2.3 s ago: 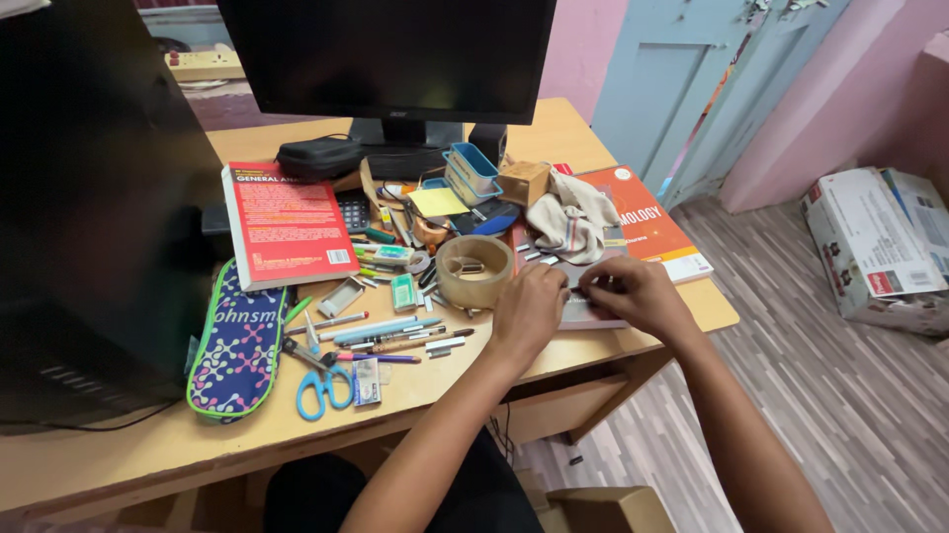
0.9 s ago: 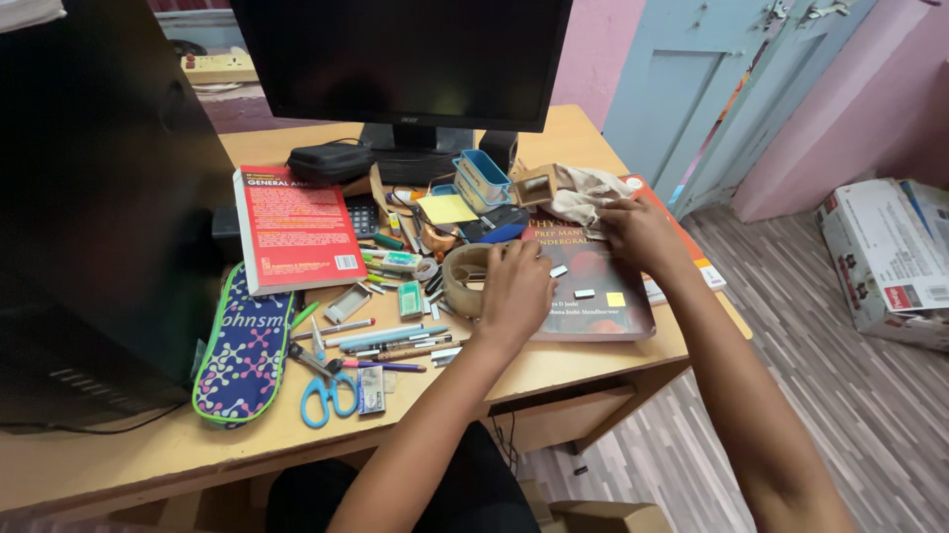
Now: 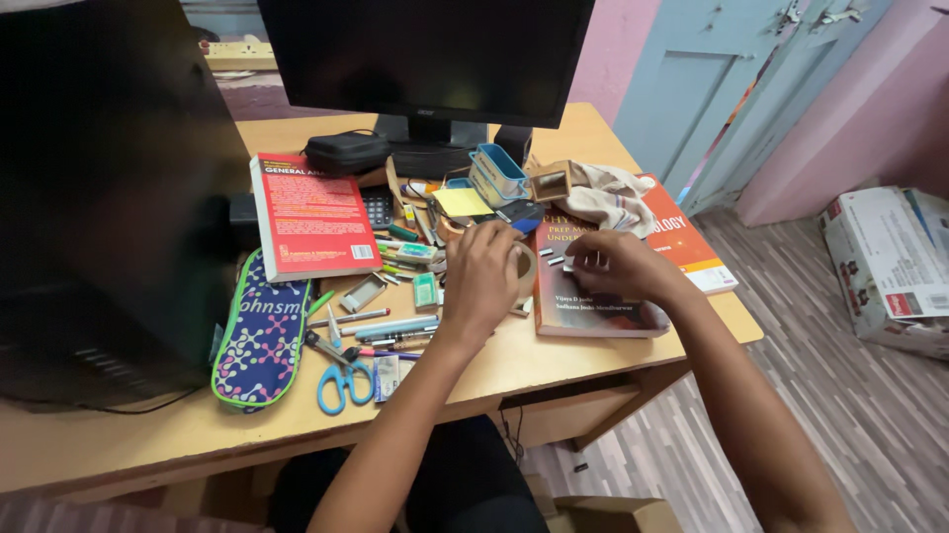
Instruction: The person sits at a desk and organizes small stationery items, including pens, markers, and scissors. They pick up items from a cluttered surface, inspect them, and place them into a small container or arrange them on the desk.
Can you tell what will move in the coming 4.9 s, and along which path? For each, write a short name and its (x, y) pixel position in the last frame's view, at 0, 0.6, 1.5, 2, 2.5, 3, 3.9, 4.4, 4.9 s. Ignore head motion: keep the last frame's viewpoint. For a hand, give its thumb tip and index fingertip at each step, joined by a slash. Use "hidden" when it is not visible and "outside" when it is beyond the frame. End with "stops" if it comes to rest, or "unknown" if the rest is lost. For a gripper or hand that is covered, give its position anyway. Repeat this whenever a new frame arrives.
silver staple strip: (569, 266) (515, 258) (501, 252) (497, 261) (500, 271) (510, 280) (623, 282) stops
left hand: (517, 250)/(516, 234) (504, 251)/(510, 248) (487, 253)/(496, 243) (493, 264)/(494, 252) (495, 267)/(503, 259) (506, 276)/(518, 276) (580, 303)/(578, 288) stops
right hand: (577, 274)/(572, 257) (526, 262)/(517, 244) (518, 262)/(514, 243) (509, 273)/(509, 260) (507, 289)/(506, 241) (516, 296)/(509, 258) (631, 295)/(626, 273) (629, 304)/(615, 282) (617, 301)/(610, 276)

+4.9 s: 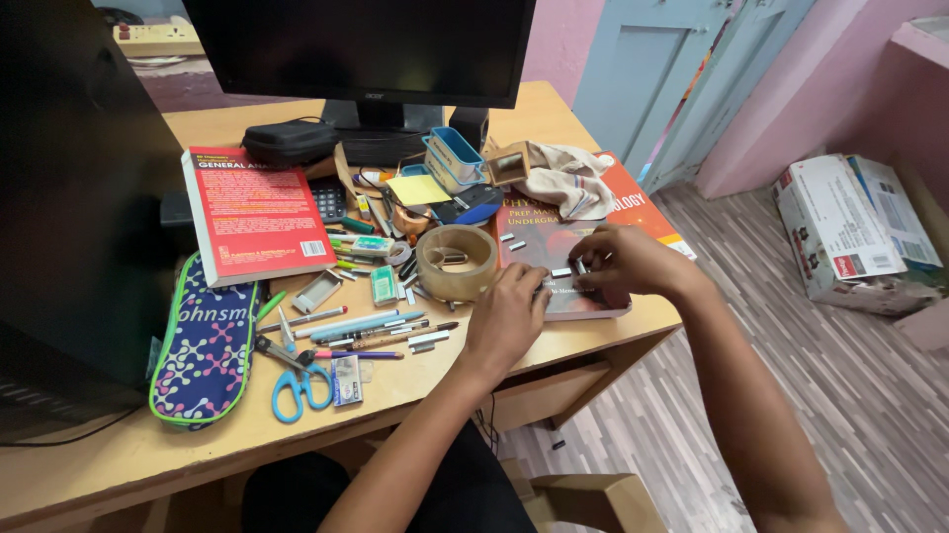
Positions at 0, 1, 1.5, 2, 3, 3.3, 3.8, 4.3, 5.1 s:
brown packing tape roll: (455, 262) (455, 262) (455, 262) (455, 262) (442, 264) (430, 238) (385, 180) (357, 196) (357, 196)
left hand: (547, 293)/(545, 275) (504, 284)/(498, 273) (488, 249)/(486, 241) (491, 247)/(485, 236) (355, 249)/(351, 247) (342, 258)/(336, 259) (347, 265)/(341, 262) (349, 269)/(339, 268) (365, 267)/(354, 258)
right hand: (582, 285)/(575, 260) (540, 247)/(522, 235) (537, 248)/(523, 239) (520, 241)/(524, 235) (448, 302)/(428, 265) (444, 266)/(431, 238) (395, 212)/(384, 193) (394, 252)/(393, 239) (412, 271)/(413, 263)

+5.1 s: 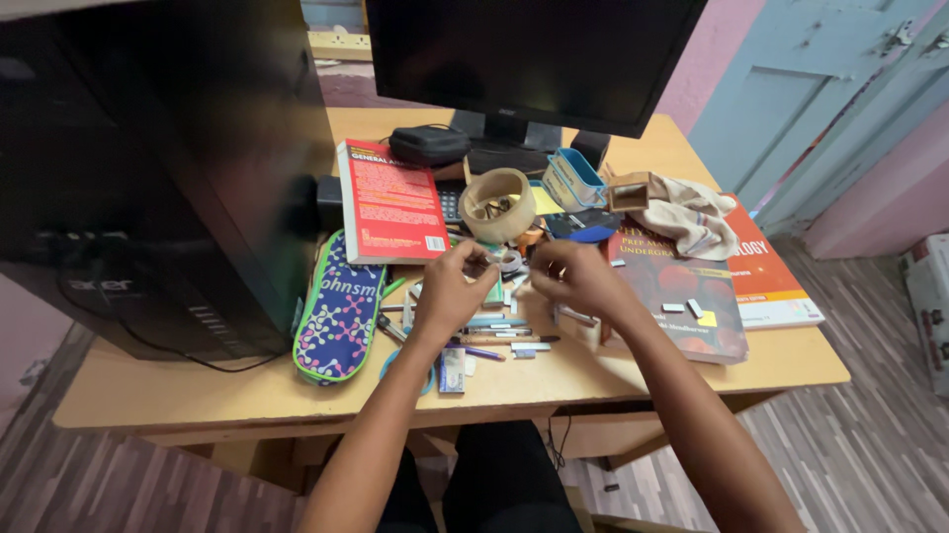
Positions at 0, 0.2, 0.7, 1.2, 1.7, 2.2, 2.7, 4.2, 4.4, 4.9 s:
silver staple strip: (492, 261) (491, 248) (483, 234) (487, 230) (486, 237) (484, 236) (484, 236) (641, 256) (681, 274) (678, 280)
left hand: (496, 267)/(486, 257) (495, 254)/(486, 246) (486, 239)/(481, 235) (483, 241)/(480, 233) (480, 242)/(482, 233) (480, 245)/(483, 233) (479, 245)/(485, 242) (537, 283)/(529, 278) (581, 286)/(575, 279) (663, 291)/(675, 283)
right hand: (536, 278)/(536, 271) (535, 250)/(539, 247) (522, 225)/(523, 217) (504, 241)/(498, 230) (499, 251)/(497, 236) (499, 250)/(497, 237) (495, 251)/(500, 226) (630, 270)/(624, 247) (684, 287)/(677, 270) (687, 292)/(680, 279)

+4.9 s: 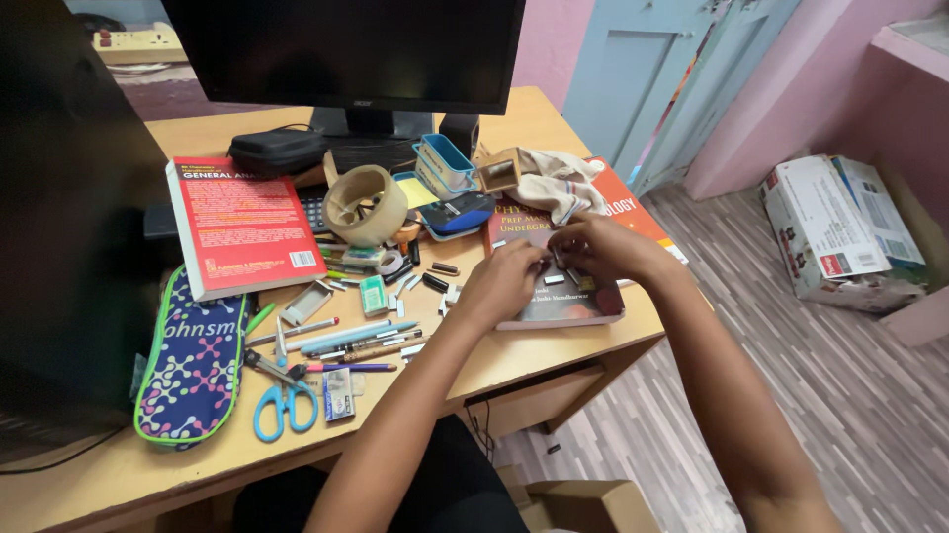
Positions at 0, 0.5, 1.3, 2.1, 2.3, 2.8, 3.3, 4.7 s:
silver staple strip: hidden hidden hidden hidden (382, 284) (363, 258) stops
left hand: (536, 267)/(547, 256) (540, 267)/(551, 258) (388, 267)/(392, 256) (393, 297)/(380, 279) (387, 293)/(379, 285) (366, 264)/(362, 256) (367, 262)/(361, 248) (357, 260)/(368, 247)
right hand: (562, 262)/(554, 250) (567, 263)/(551, 243) (440, 282)/(431, 273) (408, 289)/(402, 278) (404, 277)/(405, 268) (404, 254)/(401, 241) (411, 249)/(404, 237) (381, 265)/(374, 253)

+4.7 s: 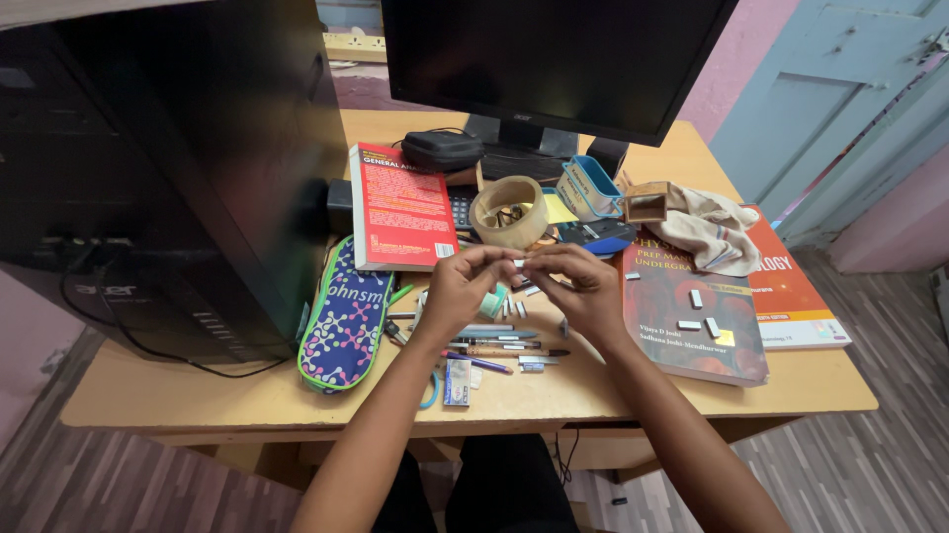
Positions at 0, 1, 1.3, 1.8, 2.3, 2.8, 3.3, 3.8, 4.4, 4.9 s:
silver staple strip: (519, 264) (521, 266) (517, 270) (525, 261) (636, 251) (734, 290) (727, 297) stops
left hand: (509, 267)/(520, 256) (514, 268)/(519, 259) (509, 262)/(516, 257) (509, 263)/(516, 251) (578, 279)/(573, 261) (665, 305)/(662, 291) (657, 308)/(657, 290) (563, 280)/(563, 272) (511, 313)/(511, 284) (507, 296)/(503, 286)
right hand: (532, 276)/(529, 264) (532, 279)/(528, 266) (529, 286)/(524, 267) (543, 277)/(538, 266) (656, 262)/(653, 251) (750, 302)/(748, 290) (744, 309)/(742, 297) (669, 282)/(663, 271) (522, 311)/(524, 294) (533, 281)/(540, 273)

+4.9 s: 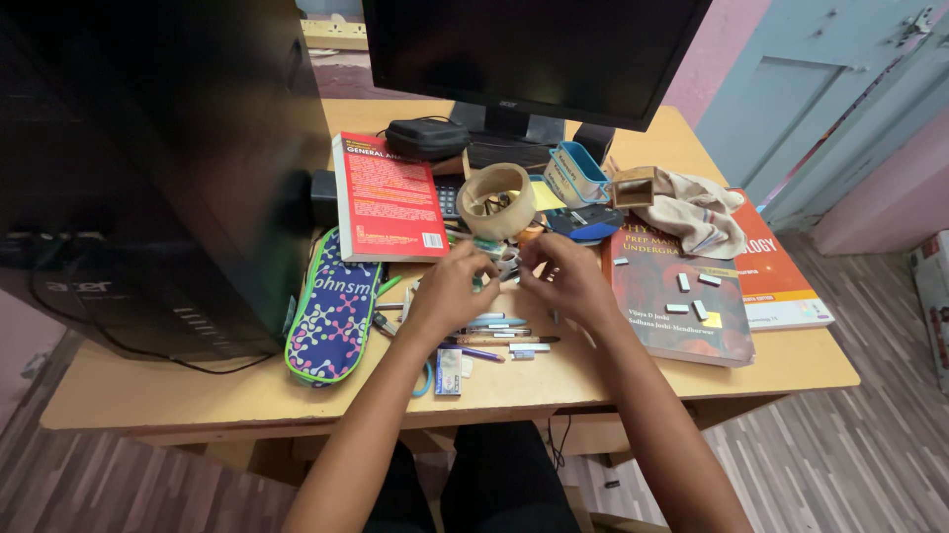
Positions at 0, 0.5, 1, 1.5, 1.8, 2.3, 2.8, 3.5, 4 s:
silver staple strip: (494, 277) (489, 268) (490, 264) (492, 258) (494, 259) (491, 256) (492, 253) (497, 254) (578, 248)
left hand: (495, 284)/(491, 275) (488, 273)/(483, 266) (487, 273)/(487, 262) (482, 260)/(487, 255) (484, 258)/(493, 259) (487, 259)/(491, 255) (482, 257)/(484, 247) (485, 258)/(488, 249) (523, 265)/(520, 247)
right hand: (521, 269)/(527, 260) (512, 264)/(511, 255) (510, 271)/(495, 257) (505, 269)/(502, 248) (504, 269)/(502, 250) (504, 269)/(501, 247) (505, 266)/(506, 241) (506, 270)/(507, 251) (586, 258)/(592, 246)

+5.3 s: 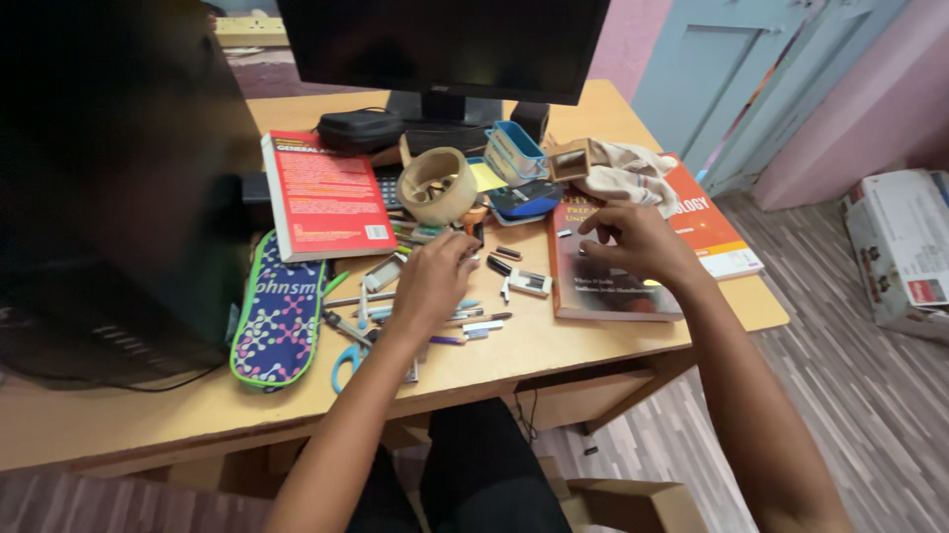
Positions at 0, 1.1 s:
left hand: (476, 263)/(474, 245) (440, 277)/(429, 272)
right hand: (586, 246)/(586, 231) (457, 256)/(459, 247)

